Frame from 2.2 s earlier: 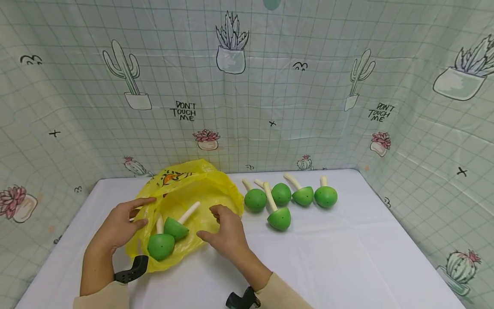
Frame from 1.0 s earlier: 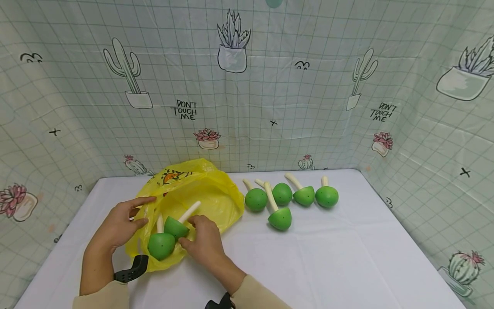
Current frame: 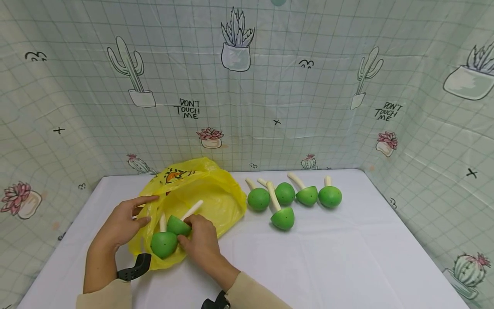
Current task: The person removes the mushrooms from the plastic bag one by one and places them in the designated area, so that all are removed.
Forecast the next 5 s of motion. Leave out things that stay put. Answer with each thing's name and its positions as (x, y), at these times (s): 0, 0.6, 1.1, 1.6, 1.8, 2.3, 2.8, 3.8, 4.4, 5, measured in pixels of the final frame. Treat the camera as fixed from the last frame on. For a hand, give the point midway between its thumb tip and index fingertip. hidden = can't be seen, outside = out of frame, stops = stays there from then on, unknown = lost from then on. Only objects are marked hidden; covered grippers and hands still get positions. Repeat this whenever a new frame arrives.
toy mushroom with green cap and white stem: (181, 224) (181, 223) (183, 224) (185, 222) (188, 218) (204, 206) (233, 198) (286, 191) (307, 200) (308, 208)
right hand: (185, 229) (185, 229) (187, 228) (191, 225) (193, 221) (209, 210) (237, 202) (289, 197) (309, 205) (310, 211)

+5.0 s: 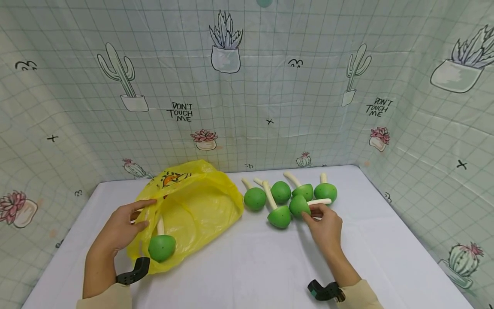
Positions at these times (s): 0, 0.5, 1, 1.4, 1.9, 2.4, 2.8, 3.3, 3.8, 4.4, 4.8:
toy mushroom with green cap and white stem: (303, 205) (303, 208) (303, 208) (301, 210) (302, 217) stops
right hand: (306, 208) (306, 211) (306, 210) (308, 206) (305, 201) (288, 198) (263, 198) (231, 205) (205, 215) (181, 226) (174, 232)

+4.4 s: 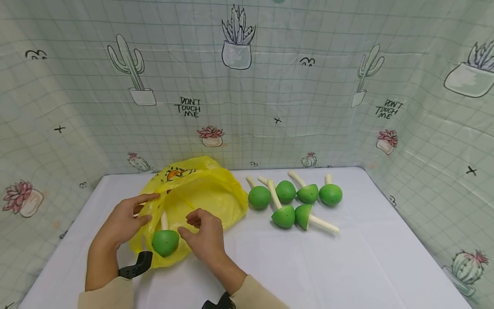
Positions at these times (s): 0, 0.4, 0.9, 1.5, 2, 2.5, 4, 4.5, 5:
toy mushroom with green cap and white stem: (165, 239) (165, 239) (164, 238) (165, 239) (164, 238) (169, 234) (210, 217) (236, 207) (273, 199)
right hand: (187, 222) (179, 228) (173, 233) (168, 241) (168, 242) (173, 237) (215, 221) (242, 212) (278, 204)

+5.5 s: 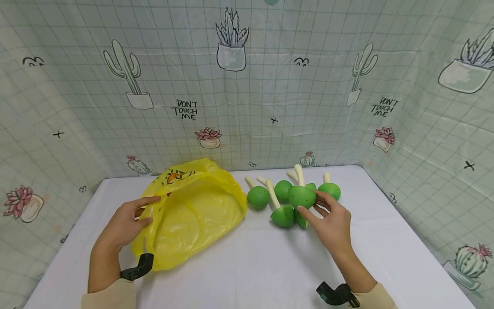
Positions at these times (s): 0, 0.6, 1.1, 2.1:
toy mushroom with green cap and white stem: (302, 193) (324, 197) (327, 203) (328, 211)
right hand: (307, 199) (328, 202) (333, 207) (335, 213)

